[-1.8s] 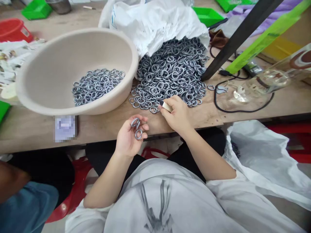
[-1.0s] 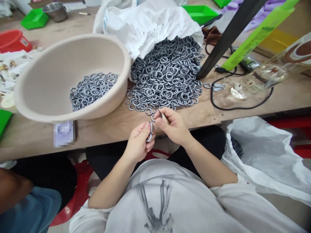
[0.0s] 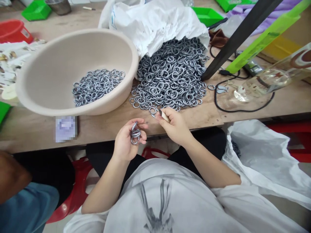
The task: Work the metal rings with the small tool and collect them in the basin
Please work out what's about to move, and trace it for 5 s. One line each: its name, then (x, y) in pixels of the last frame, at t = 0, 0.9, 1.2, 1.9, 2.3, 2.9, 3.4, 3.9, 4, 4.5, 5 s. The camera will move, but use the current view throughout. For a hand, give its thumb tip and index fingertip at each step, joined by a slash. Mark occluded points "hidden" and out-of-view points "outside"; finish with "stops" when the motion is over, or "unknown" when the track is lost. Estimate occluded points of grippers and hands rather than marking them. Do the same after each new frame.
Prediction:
small knife with white handle: (164, 116) (165, 123) (156, 132) (158, 117) (163, 125) (168, 125) (165, 121) (158, 133) (157, 133) (170, 109) (165, 118)
handful of metal rings: (135, 133) (152, 135) (151, 136) (137, 130) (153, 137) (155, 139) (153, 137) (152, 139) (152, 140) (144, 134) (153, 126)
left hand: (140, 121)/(144, 121) (158, 123)/(154, 133) (156, 124)/(152, 133) (141, 121)/(143, 120) (158, 123)/(157, 133) (161, 121)/(159, 139) (159, 124)/(157, 137) (160, 125)/(155, 137) (159, 126)/(154, 138) (150, 125)/(152, 124) (159, 117)/(157, 119)
right hand: (155, 117)/(156, 120) (158, 127)/(157, 129) (152, 136)/(162, 141) (152, 118)/(154, 122) (152, 129)/(153, 123) (159, 129)/(159, 124) (162, 123)/(163, 130) (156, 135)/(167, 142) (155, 136)/(166, 143) (166, 109)/(167, 109) (155, 119)/(156, 118)

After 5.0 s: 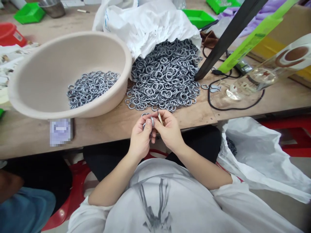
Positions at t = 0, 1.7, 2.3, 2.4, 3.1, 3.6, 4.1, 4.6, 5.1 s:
small knife with white handle: (160, 118) (143, 116) (129, 65) (150, 84) (158, 122) (153, 129) (154, 110) (136, 115) (150, 128)
handful of metal rings: hidden hidden hidden hidden (149, 128) (147, 127) (149, 141) (123, 132) (142, 129)
left hand: (154, 118)/(152, 119) (87, 74)/(80, 85) (139, 109)/(136, 98) (137, 108)/(138, 101) (148, 120)/(152, 136) (150, 124)/(147, 135) (149, 133)/(146, 146) (123, 126)/(128, 126) (143, 125)/(145, 136)
right hand: (150, 119)/(151, 118) (142, 121)/(146, 114) (120, 71)/(122, 64) (142, 88)/(140, 84) (151, 125)/(149, 124) (151, 130)/(157, 134) (148, 114)/(155, 122) (127, 119)/(128, 121) (143, 130)/(142, 125)

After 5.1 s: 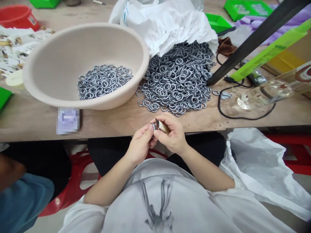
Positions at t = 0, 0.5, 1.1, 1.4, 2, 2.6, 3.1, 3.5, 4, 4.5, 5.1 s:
small knife with white handle: (162, 127) (155, 134) (142, 109) (137, 101) (152, 107) (159, 128) (157, 126) (149, 134) (148, 107) (154, 118) (166, 124)
handful of metal rings: (153, 127) (152, 129) (148, 139) (130, 128) (142, 112) (152, 131) (153, 134) (147, 130) (137, 136) (142, 128) (157, 138)
left hand: (155, 124)/(155, 134) (156, 125)/(151, 134) (145, 131)/(143, 144) (132, 126)/(135, 120) (142, 115)/(140, 112) (157, 118)/(153, 132) (159, 126)/(152, 139) (150, 123)/(145, 135) (142, 126)/(144, 133) (139, 114)/(146, 123) (161, 119)/(159, 132)
right hand: (154, 128)/(153, 123) (151, 138)/(163, 142) (149, 112)/(155, 124) (138, 103)/(140, 100) (145, 108)/(146, 113) (159, 128)/(162, 134) (156, 128)/(165, 135) (145, 138)/(157, 142) (144, 110)/(147, 106) (147, 117)/(141, 122) (157, 128)/(154, 124)

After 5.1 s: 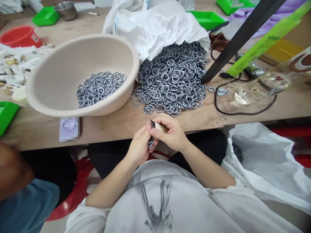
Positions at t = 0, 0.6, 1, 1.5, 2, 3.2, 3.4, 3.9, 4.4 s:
small knife with white handle: (158, 126) (152, 132) (151, 114) (152, 108) (153, 107) (150, 108) (152, 108) (152, 111) (152, 111)
handful of metal rings: (151, 140) (147, 137) (139, 138) (131, 133) (127, 118) (134, 116) (136, 118) (137, 121) (138, 121)
left hand: (152, 122)/(154, 134) (151, 124)/(149, 138) (144, 129)/(147, 131) (130, 121)/(132, 124) (136, 113)/(138, 114) (145, 115)/(143, 113) (146, 118)/(144, 118) (150, 122)/(148, 118) (150, 121)/(150, 120)
right hand: (149, 131)/(148, 126) (150, 134)/(160, 141) (145, 118)/(149, 112) (150, 110)/(153, 107) (154, 109)/(151, 102) (145, 110)/(143, 105) (144, 108)/(150, 113) (143, 113)/(155, 116) (145, 112)/(149, 115)

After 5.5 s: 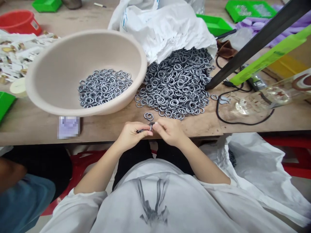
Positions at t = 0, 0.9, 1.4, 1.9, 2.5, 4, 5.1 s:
small knife with white handle: (153, 124) (161, 129) (142, 144) (130, 136) (169, 132) (175, 121) (159, 131)
handful of metal rings: (142, 130) (143, 140) (122, 150) (117, 143) (160, 136) (165, 124) (154, 133)
left hand: (155, 135)/(154, 134) (146, 130)/(148, 135) (128, 142)/(128, 140) (119, 135)/(122, 136) (167, 133)/(161, 138) (168, 122)/(161, 129) (158, 120)/(154, 132)
right hand: (155, 123)/(160, 130) (148, 135)/(149, 131) (124, 153)/(128, 131) (108, 151)/(121, 131) (158, 141)/(159, 130) (168, 125)/(164, 122) (157, 136)/(163, 138)

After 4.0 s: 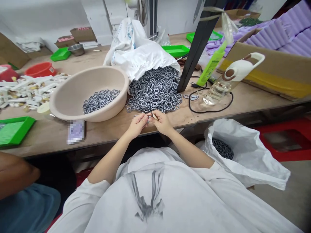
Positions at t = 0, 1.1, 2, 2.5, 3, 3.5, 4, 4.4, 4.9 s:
small knife with white handle: (154, 116) (142, 123) (155, 122) (148, 122) (143, 126) (139, 118) (145, 113) (147, 112) (150, 113)
handful of metal rings: (148, 119) (138, 125) (131, 126) (142, 128) (139, 129) (128, 129) (133, 123) (138, 122) (137, 124)
left hand: (148, 116)/(147, 124) (139, 114)/(139, 125) (131, 114)/(132, 122) (144, 119)/(145, 126) (141, 119)/(140, 128) (131, 122)/(132, 127) (137, 116)/(134, 122) (142, 117)/(141, 121) (141, 116)/(143, 118)
right hand: (148, 118)/(148, 118) (139, 125)/(147, 129) (154, 123)/(157, 122) (142, 125)/(142, 121) (142, 127)/(147, 132) (138, 121)/(139, 115) (139, 114)/(145, 120) (138, 111)/(146, 119) (141, 113)/(148, 120)

